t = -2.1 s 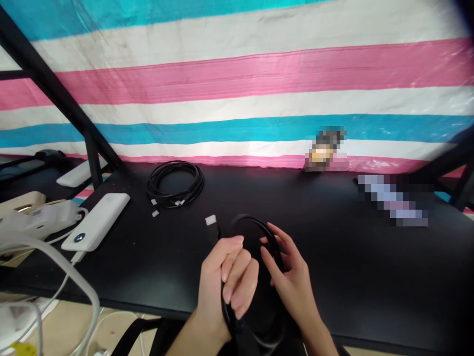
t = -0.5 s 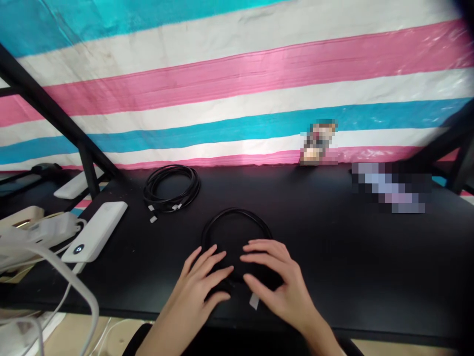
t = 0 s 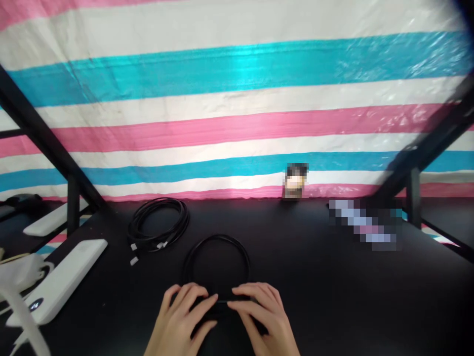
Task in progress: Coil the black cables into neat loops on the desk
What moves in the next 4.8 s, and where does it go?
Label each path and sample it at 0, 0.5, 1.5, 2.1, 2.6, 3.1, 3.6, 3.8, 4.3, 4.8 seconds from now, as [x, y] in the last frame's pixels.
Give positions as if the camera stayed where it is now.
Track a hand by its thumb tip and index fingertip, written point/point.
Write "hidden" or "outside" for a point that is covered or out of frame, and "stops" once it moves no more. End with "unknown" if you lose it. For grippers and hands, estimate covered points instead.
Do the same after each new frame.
short black cable: [217, 272] [229, 225] [229, 216] stops
long black cable: [158, 224] [158, 224] [156, 222] [153, 222] [151, 225] [152, 227] [150, 216] [152, 222] [124, 214] outside
left hand: [208, 310]/[218, 296] [231, 246]/[238, 241] [176, 231]/[172, 229] [165, 227]/[167, 221] [160, 228]/[165, 230] [164, 228]/[166, 227] [159, 212]/[157, 216] [163, 231]/[153, 228] [128, 199]/[125, 205] outside/[29, 198]
right hand: [242, 302]/[228, 306] [260, 292]/[250, 291] [250, 297]/[239, 295] [246, 298]/[240, 281] [242, 302]/[236, 287] [245, 302]/[236, 294] [251, 308]/[239, 304] [250, 308]/[238, 306] [249, 305]/[236, 302] [248, 304]/[236, 298]

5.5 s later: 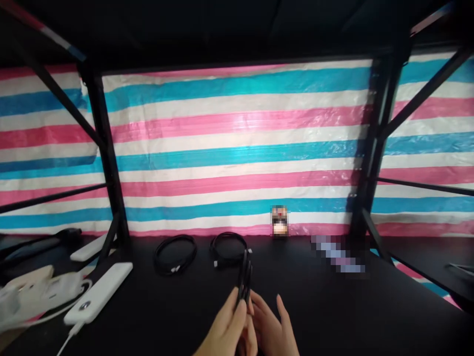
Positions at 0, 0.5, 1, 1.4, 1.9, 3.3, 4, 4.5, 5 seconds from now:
long black cable: [245, 282] [237, 282] [229, 282] [206, 311] [187, 314] [234, 244] [233, 250] [233, 246] [238, 247]

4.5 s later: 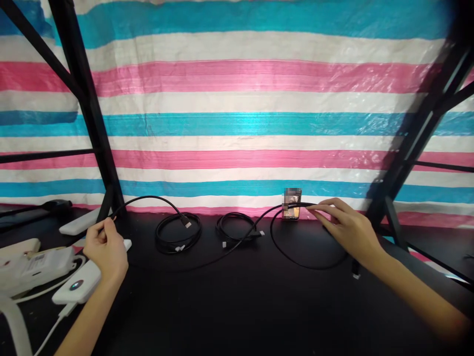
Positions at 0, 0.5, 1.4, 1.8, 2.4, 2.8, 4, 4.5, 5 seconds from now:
long black cable: [252, 229] [259, 231] [258, 201] [246, 205] [236, 208] [237, 208] [243, 198] [247, 200] [248, 205]
left hand: [111, 221]/[111, 223] [126, 223]/[126, 228] [173, 202]/[176, 215] [170, 216]/[171, 232] [183, 219]/[177, 232] [196, 231]/[191, 230] [149, 219]/[140, 219] [164, 221]/[153, 222] [170, 216]/[159, 229]
right hand: [315, 209]/[309, 209] [329, 207]/[322, 200] [310, 200]/[304, 199] [301, 202]/[297, 206] [279, 210]/[274, 212] [274, 213]/[268, 218] [319, 204]/[310, 206] [311, 204]/[301, 210] [304, 205]/[297, 211]

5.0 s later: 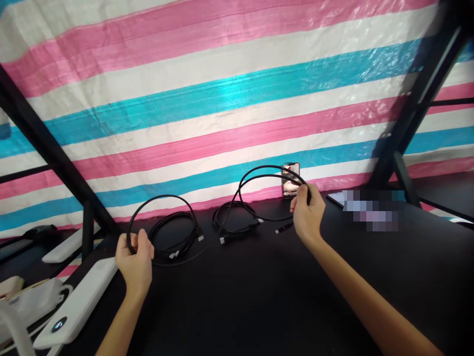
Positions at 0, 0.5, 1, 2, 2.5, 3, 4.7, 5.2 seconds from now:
long black cable: [236, 197] [231, 199] [213, 169] [228, 174] [223, 176] [220, 180] [213, 159] [230, 193]
left hand: [148, 228]/[137, 246] [154, 218]/[164, 220] [153, 169]/[160, 165] [99, 164]/[111, 170] [91, 161]/[112, 165] [51, 168]/[39, 165] [173, 170]/[152, 162] [156, 168]/[148, 161]
right hand: [303, 184]/[296, 192] [290, 183]/[282, 186] [238, 162]/[239, 172] [294, 137]/[306, 158] [306, 138]/[298, 145] [355, 112]/[341, 129] [355, 110]/[335, 131] [358, 107]/[340, 132]

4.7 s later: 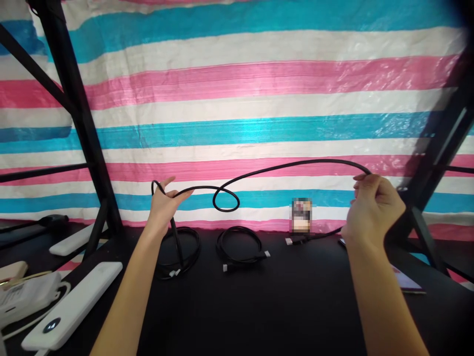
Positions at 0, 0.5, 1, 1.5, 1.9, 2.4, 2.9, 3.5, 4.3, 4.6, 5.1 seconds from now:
long black cable: [233, 186] [245, 221] [232, 207] [237, 218] [242, 211] [244, 224] [260, 237] [282, 219] [242, 252] [237, 233] [257, 199]
left hand: [196, 189]/[176, 177] [183, 186]/[174, 176] [219, 193]/[204, 176] [226, 189]/[214, 182] [186, 182]/[186, 191] [229, 194]/[233, 192] [233, 197]/[245, 202] [261, 217]/[251, 199] [241, 218]/[225, 230] [218, 192]/[198, 211] [232, 195]/[218, 219]
right hand: [370, 170]/[350, 183] [373, 168]/[355, 184] [281, 184]/[278, 199] [266, 196]/[264, 204] [293, 195]/[295, 192] [258, 197]/[250, 192] [243, 220]/[230, 196] [304, 190]/[301, 170] [240, 213]/[240, 217] [248, 206]/[258, 218] [286, 191]/[303, 217]

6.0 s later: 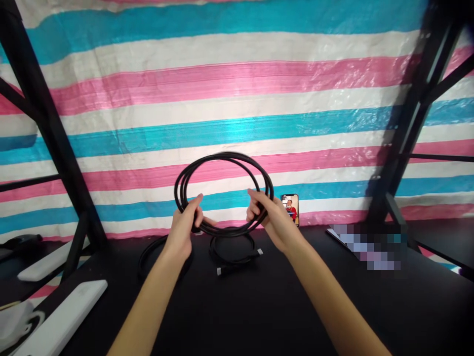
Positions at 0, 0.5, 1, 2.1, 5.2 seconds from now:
long black cable: [224, 194] [235, 235] [240, 241] [232, 224] [244, 196]
left hand: [205, 196]/[195, 217] [219, 214]/[200, 226] [221, 216]/[199, 233] [211, 194]/[192, 217] unknown
right hand: [247, 189]/[256, 206] [242, 195]/[235, 199] [249, 196]/[242, 203] [244, 193]/[242, 204] [239, 202]/[256, 215]

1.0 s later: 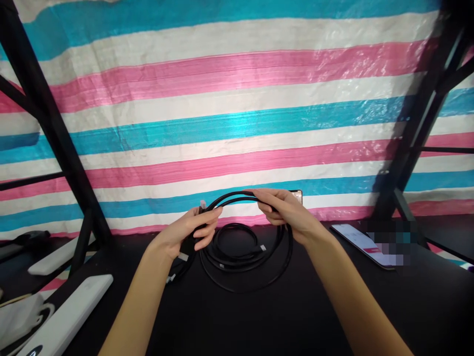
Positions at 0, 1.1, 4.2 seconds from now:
long black cable: [243, 237] [234, 220] [246, 192]
left hand: [224, 212]/[201, 229] [213, 190]/[194, 213] unknown
right hand: [252, 191]/[244, 199] [247, 188]/[244, 200] [242, 198]/[259, 212]

